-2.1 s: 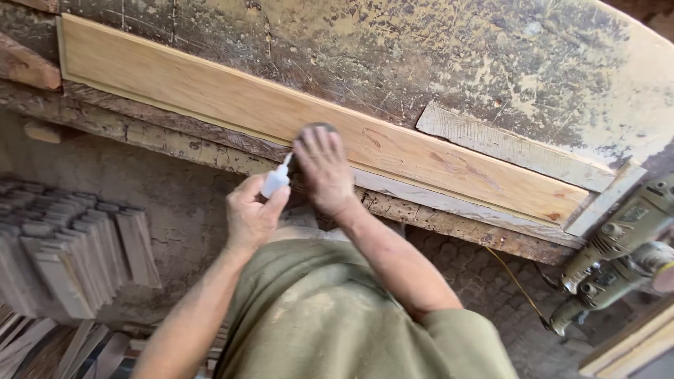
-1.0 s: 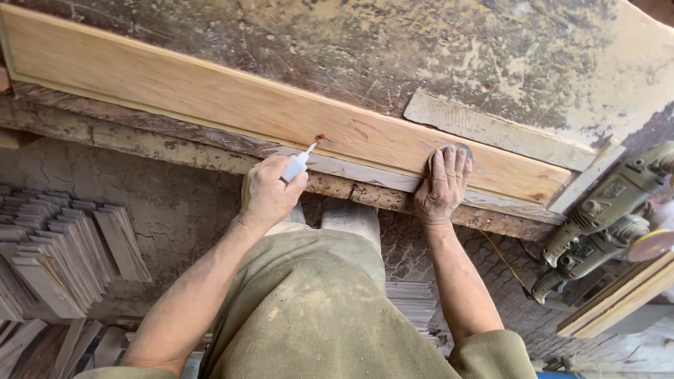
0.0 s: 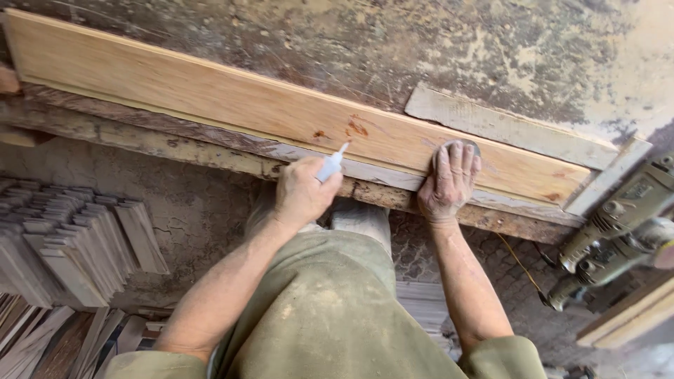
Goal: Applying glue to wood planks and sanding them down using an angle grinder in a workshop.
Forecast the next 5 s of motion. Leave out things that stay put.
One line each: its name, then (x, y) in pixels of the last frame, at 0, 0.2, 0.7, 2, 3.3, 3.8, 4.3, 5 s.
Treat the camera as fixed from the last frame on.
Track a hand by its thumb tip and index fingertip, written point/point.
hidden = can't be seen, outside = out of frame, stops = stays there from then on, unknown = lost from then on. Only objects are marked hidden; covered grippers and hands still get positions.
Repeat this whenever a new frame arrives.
small white glue bottle: (331, 166) (323, 167) (205, 161) (191, 142) (347, 169) (258, 167) (180, 168) (194, 158)
round sandpaper disc: (457, 157) (457, 156) (374, 144) (400, 149) (425, 157) (404, 155) (404, 137) (387, 157)
left hand: (340, 173)/(325, 176) (330, 175)/(319, 176) (218, 170)/(213, 177) (195, 149)/(187, 154) (354, 180)/(350, 178) (273, 171)/(263, 170) (196, 177)/(185, 169) (211, 166)/(197, 156)
right hand: (438, 166)/(440, 145) (437, 167)/(440, 145) (354, 153)/(349, 133) (382, 158)/(387, 133) outside (414, 182)/(416, 177) (376, 156)/(390, 134) (371, 163)/(379, 148)

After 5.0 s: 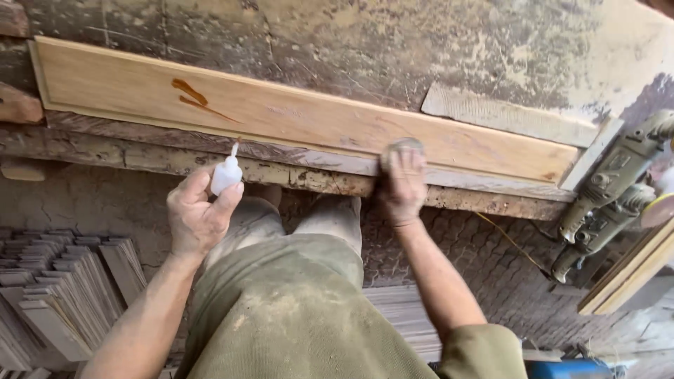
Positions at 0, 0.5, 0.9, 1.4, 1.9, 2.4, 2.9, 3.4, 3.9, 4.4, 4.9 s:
small white glue bottle: (226, 176) (174, 182) (124, 195) (97, 203) (102, 144) (170, 162) (410, 181) (495, 198) (516, 199) (530, 189) (475, 179)
round sandpaper disc: (402, 156) (394, 143) (134, 97) (147, 92) (306, 131) (300, 117) (565, 159) (502, 176) (538, 162) (528, 236) (516, 231)
left hand: (244, 182)/(229, 173) (190, 191)/(181, 188) (141, 204)/(130, 204) (114, 207)/(106, 209) (117, 155)/(107, 155) (181, 173)/(172, 167) (415, 190)/(410, 177) (501, 207)/(498, 194) (520, 206)/(519, 196) (538, 200)/(520, 192) (485, 186)/(470, 185)
right hand: (388, 164)/(394, 148) (378, 161)/(372, 139) (159, 127)/(120, 105) (143, 118)/(125, 101) (292, 139)/(275, 127) (286, 140)/(278, 114) (539, 160)/(550, 145) (498, 177)/(502, 163) (524, 170)/(529, 154) (524, 242)/(523, 230) (515, 236)/(513, 225)

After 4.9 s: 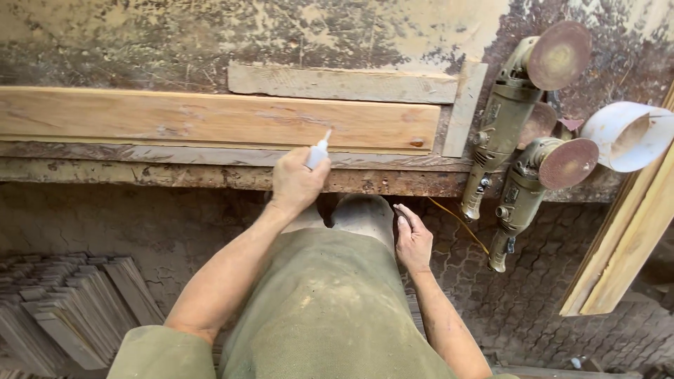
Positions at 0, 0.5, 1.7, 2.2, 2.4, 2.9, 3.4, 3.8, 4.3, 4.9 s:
small white glue bottle: (317, 155) (285, 150) (138, 190) (116, 193) (133, 177) (166, 157) (183, 148) (191, 148) (201, 139) (170, 151)
round sandpaper disc: (401, 213) (410, 152) (298, 125) (268, 134) (369, 121) stops
left hand: (327, 161)/(318, 163) (293, 156)/(284, 162) (154, 196)/(145, 193) (133, 195)/(124, 193) (149, 177)/(143, 180) (176, 158)/(173, 168) (190, 151)/(186, 161) (198, 149)/(194, 159) (207, 144)/(205, 153) (173, 151)/(182, 157)
right hand: (401, 219)/(398, 205) (389, 155)/(388, 141) (268, 134)/(258, 114) (256, 149)/(219, 130) (338, 135)/(332, 109) (338, 131)/(337, 105) stops

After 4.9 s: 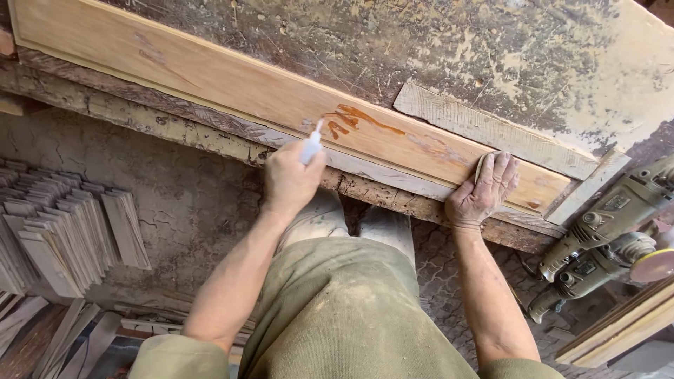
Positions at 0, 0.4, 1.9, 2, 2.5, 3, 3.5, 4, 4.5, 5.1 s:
small white glue bottle: (311, 148) (290, 155) (595, 360) (609, 365) (606, 340) (629, 271) stops
round sandpaper disc: (494, 168) (497, 167) outside (658, 291) (660, 278) stops
green angle grinder with yellow-rimmed pad: (588, 271) (588, 271) (588, 271) (588, 271) (588, 271) (588, 271) (593, 267) (538, 377) (396, 327) (467, 244)
left hand: (314, 149)/(316, 156) (299, 160)/(292, 166) (587, 366)/(604, 351) (601, 372)/(617, 357) (589, 342)/(621, 335) (487, 302)/(481, 281) (471, 305)/(464, 284) outside/(482, 368) (375, 365)/(366, 337) (432, 290)/(417, 277)
right hand: (474, 174)/(487, 152) (475, 172)/(487, 151) outside outside (594, 341)/(610, 328) (613, 266)/(649, 272) (570, 274)/(598, 264) outside/(539, 374) (393, 364)/(394, 334) (474, 269)/(471, 246)

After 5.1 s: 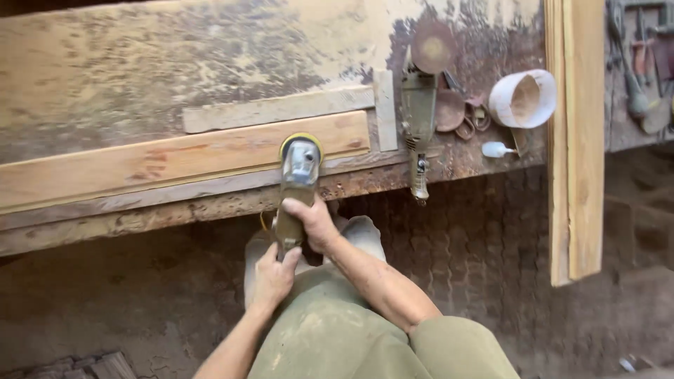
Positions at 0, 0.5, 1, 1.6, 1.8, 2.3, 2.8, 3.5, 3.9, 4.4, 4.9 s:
green angle grinder with yellow-rimmed pad: (297, 195) (305, 170) (316, 175) (351, 172) (307, 177) (283, 179) (285, 166) (228, 168) (113, 195) (248, 172) (297, 156)
left hand: (297, 252)/(291, 252) (296, 226)/(301, 244) (313, 230)/(315, 248) (336, 228)/(326, 233) (301, 232)/(294, 236) (280, 239)/(280, 256) (288, 225)/(290, 241) (231, 221)/(233, 230) (138, 253)/(167, 272) (249, 231)/(255, 253) (293, 208)/(285, 218)
right hand: (285, 204)/(288, 192) (285, 191)/(297, 175) (300, 194)/(312, 178) (329, 191)/(335, 181) (291, 198)/(301, 184) (260, 202)/(275, 186) (267, 185)/(281, 168) (217, 189)/(230, 175) (96, 218)/(135, 202) (229, 196)/(247, 181) (294, 171)/(299, 163)

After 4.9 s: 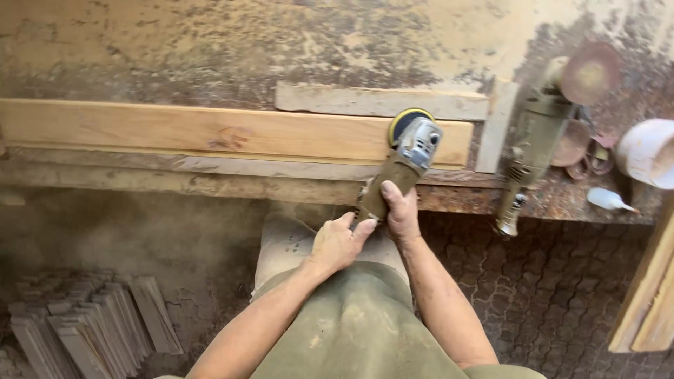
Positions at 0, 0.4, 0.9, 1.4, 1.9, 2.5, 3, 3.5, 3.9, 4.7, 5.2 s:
green angle grinder with yellow-rimmed pad: (398, 174) (203, 172) (396, 183) (337, 184) (293, 182) (438, 201) (235, 174) (113, 188) (289, 198) (222, 183) (41, 181)
left hand: (375, 223)/(358, 224) (213, 230)/(228, 254) (360, 245)/(360, 239) (326, 244)/(323, 253) (294, 242)/(293, 256) (407, 245)/(382, 246) (215, 230)/(218, 239) (123, 246)/(140, 267) (268, 252)/(261, 259) (188, 234)/(198, 244) (51, 238)/(74, 248)
right hand: (384, 182)/(388, 172) (184, 194)/(213, 178) (374, 194)/(380, 183) (318, 202)/(334, 180) (273, 204)/(292, 183) (422, 202)/(423, 189) (213, 195)/(225, 180) (78, 215)/(115, 199) (267, 212)/(280, 196) (209, 199)/(221, 190) (2, 203)/(23, 182)

